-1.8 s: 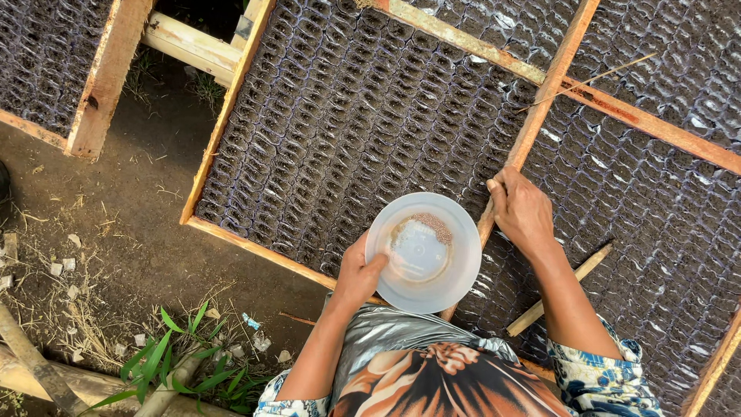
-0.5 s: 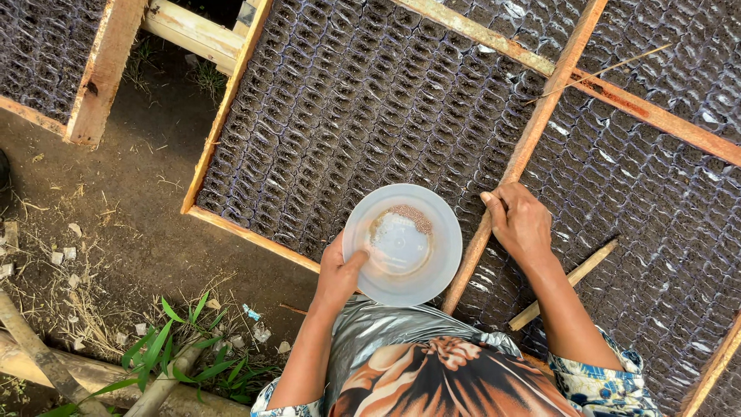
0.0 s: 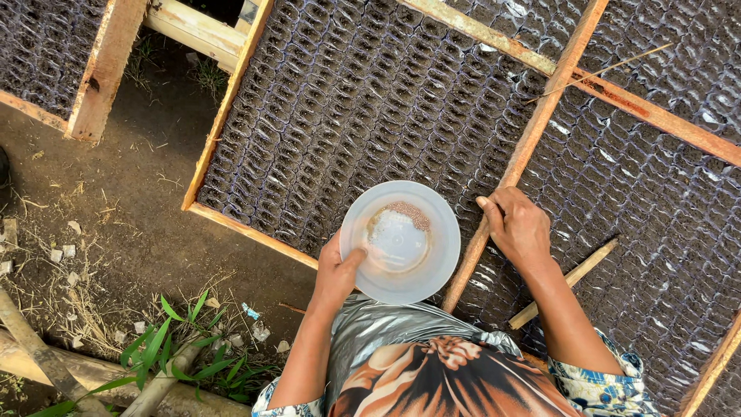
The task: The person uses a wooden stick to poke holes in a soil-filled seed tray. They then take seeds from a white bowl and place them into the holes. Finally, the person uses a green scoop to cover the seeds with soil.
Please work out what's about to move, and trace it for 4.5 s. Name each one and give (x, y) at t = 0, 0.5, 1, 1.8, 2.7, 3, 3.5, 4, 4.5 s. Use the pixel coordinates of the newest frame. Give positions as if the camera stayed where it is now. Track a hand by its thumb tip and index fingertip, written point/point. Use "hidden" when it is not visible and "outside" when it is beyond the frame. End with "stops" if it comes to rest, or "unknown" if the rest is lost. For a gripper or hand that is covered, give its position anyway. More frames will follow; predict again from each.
translucent white seed bowl: (399, 242) (402, 238) (405, 229) (413, 220) (400, 212) (394, 211) (401, 214) stops
thin wooden stick: (600, 72) (599, 37) (552, 49) (551, 52) (608, 131) (579, 176) (557, 175) (557, 174) (563, 175)
left hand: (358, 252)/(360, 222) (361, 249)/(370, 236) (364, 239)/(371, 223) (372, 226)/(381, 212) (360, 222)/(366, 212) (355, 222)/(358, 211) (362, 222)/(366, 212) stops
right hand: (482, 201)/(492, 213) (565, 81)/(576, 69) (566, 44)/(572, 53) (549, 52)/(565, 59) (568, 123)/(563, 118) (568, 166)/(538, 174) (533, 164)/(510, 175) (546, 164)/(517, 173) (557, 162)/(523, 170)

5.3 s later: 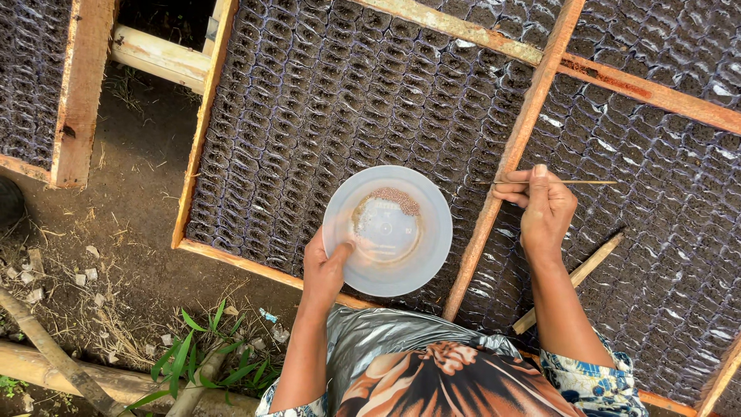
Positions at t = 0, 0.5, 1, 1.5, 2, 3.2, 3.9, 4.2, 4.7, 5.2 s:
translucent white seed bowl: (388, 231) (388, 230) (388, 231) (377, 242) (365, 272) (381, 322) (385, 322) (390, 316) (390, 307) (384, 299)
thin wooden stick: (548, 182) (551, 180) (557, 186) (534, 219) (496, 244) (541, 212) (552, 215) stops
left hand: (350, 244)/(354, 234) (350, 244)/(353, 233) (349, 249)/(353, 234) (338, 262)/(340, 249) (331, 293)/(331, 284) (342, 338)/(348, 325) (343, 329)/(354, 314) (347, 318)/(361, 296) (349, 305)/(366, 285) (343, 295)/(357, 280)
right hand: (542, 167)/(510, 174) (546, 166)/(512, 174) (556, 170)/(520, 180) (524, 204)/(494, 214) (482, 241)/(469, 243) (532, 196)/(508, 206) (536, 205)/(523, 198) (438, 308)/(438, 295) (420, 291)/(424, 293) (462, 264)/(458, 266)

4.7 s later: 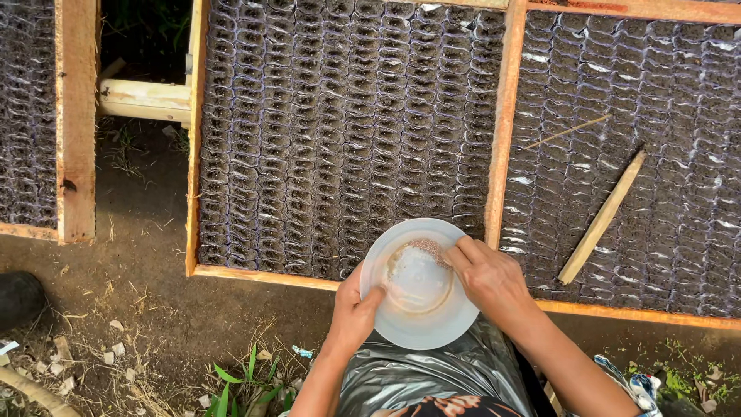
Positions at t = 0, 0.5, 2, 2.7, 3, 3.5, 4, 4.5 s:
translucent white seed bowl: (421, 283) (413, 276) (401, 285) (407, 299) (408, 297) (405, 296) (403, 297) (399, 298)
left hand: (378, 290)/(391, 267) (369, 281)/(380, 264) (357, 292)/(367, 270) (363, 305)/(376, 283) (363, 303)/(374, 288) (362, 302)/(372, 285) (358, 304)/(369, 289) (356, 306)/(366, 289)
right hand: (448, 257)/(453, 258) (485, 214)/(480, 219) (480, 210)/(479, 208) (439, 278)/(437, 277) (433, 280)/(434, 279) (487, 230)/(490, 238) (482, 223)/(492, 234) (482, 229)/(490, 240)

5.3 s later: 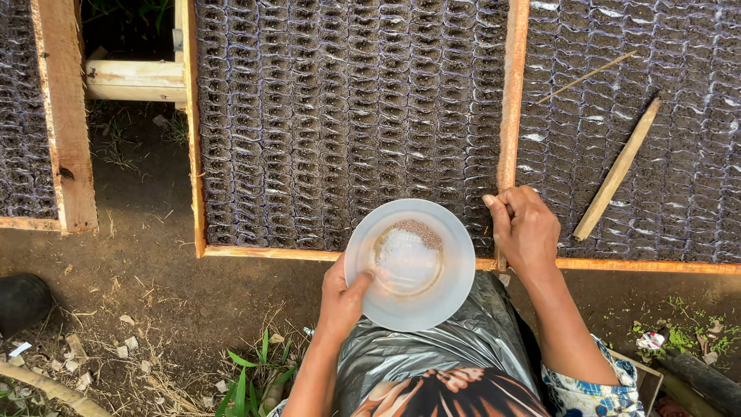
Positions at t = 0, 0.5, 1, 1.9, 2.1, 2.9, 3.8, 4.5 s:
translucent white seed bowl: (410, 264) (410, 268) (420, 292) (423, 296) (423, 297) (425, 298) (434, 302) (430, 305)
left hand: (367, 276)/(376, 262) (368, 281)/(373, 257) (380, 305)/(383, 275) (383, 321)/(382, 290) (383, 321)/(381, 290) (384, 324)/(382, 293) (395, 324)/(394, 293) (390, 328)/(387, 296)
right hand: (490, 197)/(502, 210) (489, 209)/(499, 224) (457, 280)/(446, 275) (486, 220)/(489, 223) (488, 221)/(492, 225) (489, 233)/(492, 234) (468, 298)/(466, 295) (477, 283)/(475, 283)

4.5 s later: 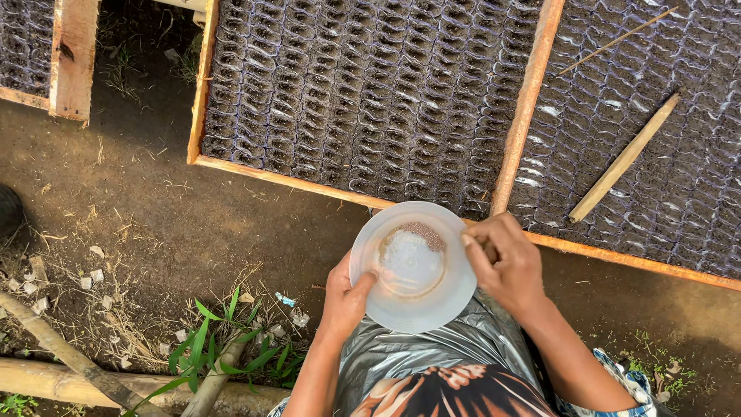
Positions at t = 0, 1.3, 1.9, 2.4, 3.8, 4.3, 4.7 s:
translucent white seed bowl: (413, 266) (591, 143) (599, 118) (598, 109) stops
left hand: (371, 275)/(374, 245) (536, 177)/(528, 132) (577, 166)/(546, 116) (574, 172)/(540, 126) (209, 126)/(234, 113) (181, 82)/(208, 69) (234, 91)/(265, 60)
right hand: (469, 236)/(467, 236) (648, 145)/(639, 145) (670, 112)/(664, 112) (707, 133)/(705, 124) outside outside (275, 78)/(273, 108)

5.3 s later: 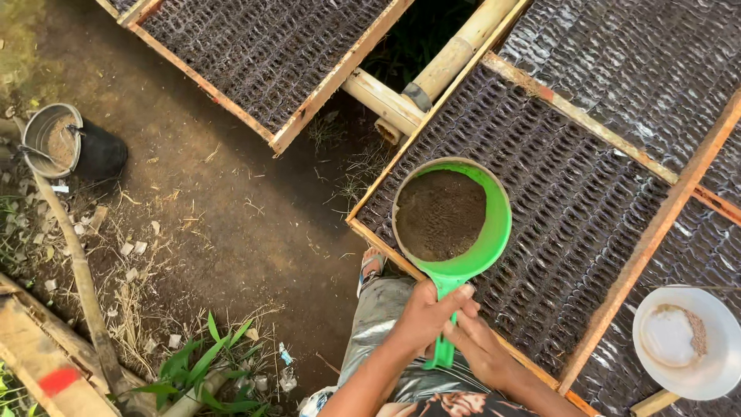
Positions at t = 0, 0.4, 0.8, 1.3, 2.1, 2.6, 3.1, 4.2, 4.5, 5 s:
green plastic soil scoop: (452, 220) (397, 295) (380, 312) (365, 297) (361, 301) (363, 296) (362, 292) (371, 273) (377, 263) (398, 236)
left hand: (466, 284)/(471, 311) (403, 374)/(379, 409) (386, 381)/(369, 414) (370, 358)/(354, 376) (364, 363)/(349, 381) (366, 361)/(347, 391) (363, 358)/(341, 391) (356, 345)/(336, 362) (358, 335)/(352, 347) (387, 300)/(375, 316)
right hand: (445, 327)/(438, 314) (422, 304)/(408, 288) (381, 304)/(363, 304) (355, 260)/(350, 259) (390, 202)/(377, 198) (366, 333)/(353, 304) (383, 203)/(378, 203) (365, 310)/(357, 297) (376, 223)/(374, 226) (476, 95)/(470, 89)

